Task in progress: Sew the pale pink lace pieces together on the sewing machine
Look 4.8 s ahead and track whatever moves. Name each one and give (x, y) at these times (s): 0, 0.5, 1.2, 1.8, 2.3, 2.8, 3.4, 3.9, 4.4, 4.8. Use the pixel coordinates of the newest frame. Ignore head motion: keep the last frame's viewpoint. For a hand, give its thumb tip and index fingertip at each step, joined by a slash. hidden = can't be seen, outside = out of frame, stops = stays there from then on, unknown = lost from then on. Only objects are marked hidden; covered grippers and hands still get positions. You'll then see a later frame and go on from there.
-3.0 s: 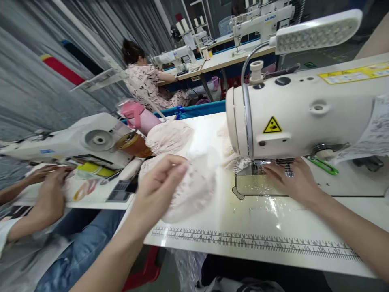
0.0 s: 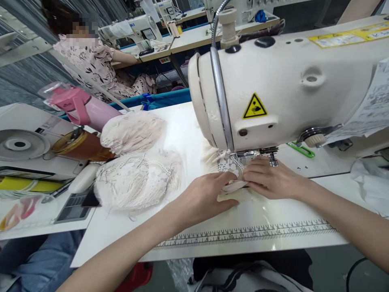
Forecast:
pale pink lace piece: (233, 174) (233, 172) (228, 166) (228, 166) (224, 162) (221, 161) (221, 156) (220, 155) stops
left hand: (239, 199)/(236, 182) (246, 196)/(239, 188) (233, 186)/(238, 185) (232, 187)/(242, 180) (235, 183)/(243, 173) (228, 181)/(233, 179) (226, 176)/(233, 166) (231, 178)/(237, 166) (232, 176)/(238, 164) (233, 176)/(242, 171)
right hand: (248, 182)/(246, 183) (254, 178)/(249, 185) (249, 181)/(240, 183) (250, 179)/(241, 178) (250, 172)/(243, 172) (244, 181)/(235, 178) (244, 173)/(236, 173) (248, 170)/(238, 170) (250, 162)/(240, 167) (250, 167)/(240, 170)

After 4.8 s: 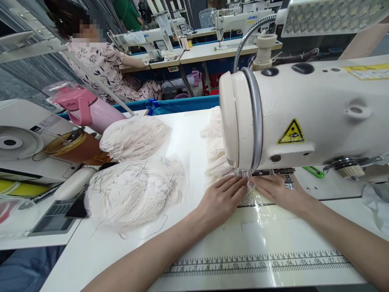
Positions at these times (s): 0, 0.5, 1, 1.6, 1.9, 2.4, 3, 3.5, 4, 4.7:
pale pink lace piece: (225, 168) (223, 167) (222, 166) (223, 165) (223, 165) (223, 165) (221, 162) stops
left hand: (241, 193)/(250, 187) (235, 191)/(241, 186) (236, 193)/(244, 180) (240, 195)/(245, 180) (240, 195)/(245, 179) (241, 196)/(249, 184) (236, 192)/(242, 182) (238, 194)/(241, 179) (241, 196)/(245, 179) (242, 194)/(245, 179)
right hand: (259, 184)/(248, 186) (254, 188)/(244, 186) (252, 189)/(245, 189) (255, 187)/(247, 186) (259, 182)/(252, 180) (259, 183)/(251, 180) (253, 189)/(243, 189) (259, 187)/(245, 184) (256, 183)/(246, 178) (265, 184)/(242, 178)

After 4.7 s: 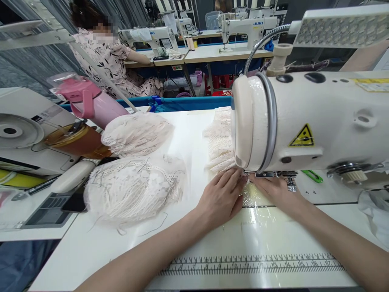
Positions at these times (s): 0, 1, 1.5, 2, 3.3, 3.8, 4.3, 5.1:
pale pink lace piece: (134, 188) (134, 188) (134, 188) (134, 188) (134, 188) (134, 188) (131, 187) (249, 209)
left hand: (243, 195)/(247, 180) (242, 197)/(248, 181) (243, 197)/(247, 180) (241, 198)/(249, 183) (239, 193)/(244, 177) (242, 179)/(241, 165) (162, 191)/(154, 174) (247, 219)/(252, 198)
right hand: (266, 186)/(244, 179) (268, 185)/(249, 176) (269, 184)/(251, 175) (267, 183)/(250, 176) (257, 187)/(249, 179) unknown

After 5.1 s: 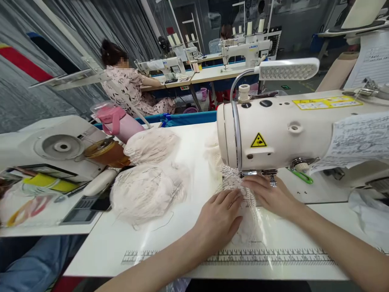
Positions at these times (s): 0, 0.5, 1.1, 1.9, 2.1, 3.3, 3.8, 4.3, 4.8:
pale pink lace piece: (242, 207) (237, 187) (233, 186) (234, 185) (234, 186) (231, 181) stops
left hand: (240, 215)/(245, 197) (238, 200)/(247, 186) (238, 198)/(243, 183) (238, 193)/(242, 181) (238, 193)/(243, 181) (227, 186)/(229, 195) (226, 197)/(242, 185) (228, 196)/(241, 182) (233, 197)/(242, 181)
right hand: (257, 188)/(242, 184) (252, 187)/(247, 191) (258, 188)/(241, 185) (260, 187)/(246, 184) (261, 185)/(245, 184) (248, 192)/(243, 191) unknown

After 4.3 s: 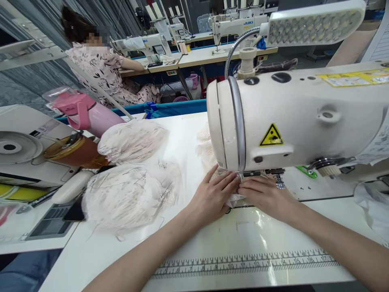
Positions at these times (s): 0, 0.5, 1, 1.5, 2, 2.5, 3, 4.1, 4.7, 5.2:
pale pink lace piece: (230, 178) (229, 177) (228, 175) (225, 173) (224, 170) (224, 170) (224, 168) (224, 173) (223, 174) (222, 169)
left hand: (225, 197)/(240, 180) (231, 197)/(241, 179) (225, 197)/(241, 184) (226, 195)/(236, 181) (233, 199)/(237, 180) (235, 199)/(238, 181) (233, 196)/(238, 180) (228, 193)/(231, 194) (234, 202)/(233, 203) (231, 203)/(240, 183)
right hand: (248, 191)/(240, 194) (252, 186)/(244, 188) (251, 188)/(241, 188) (248, 191)/(238, 191) (251, 190)/(241, 188) (250, 188)/(243, 186) (257, 183)/(245, 180) (246, 192)/(239, 194) (243, 204)/(238, 209) (244, 204)/(238, 207)

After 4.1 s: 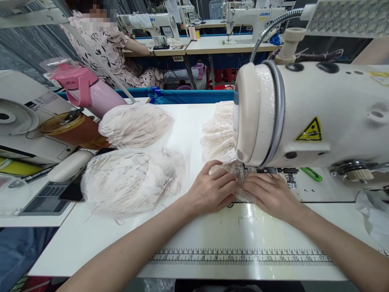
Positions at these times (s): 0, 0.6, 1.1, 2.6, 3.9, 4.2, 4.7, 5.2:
pale pink lace piece: (231, 167) (229, 168) (228, 163) (226, 158) (223, 156) stops
left hand: (234, 188)/(237, 188) (239, 197)/(237, 197) (235, 198)/(246, 179) (239, 192)/(247, 177) (234, 184)/(239, 178) (236, 185)/(244, 176) stops
right hand: (251, 188)/(244, 189) (248, 200)/(243, 204) (248, 200)/(242, 202) (254, 188)/(251, 189) (256, 184)/(245, 183) (258, 180)/(247, 183) (269, 185)/(249, 178) (257, 182)/(249, 173)

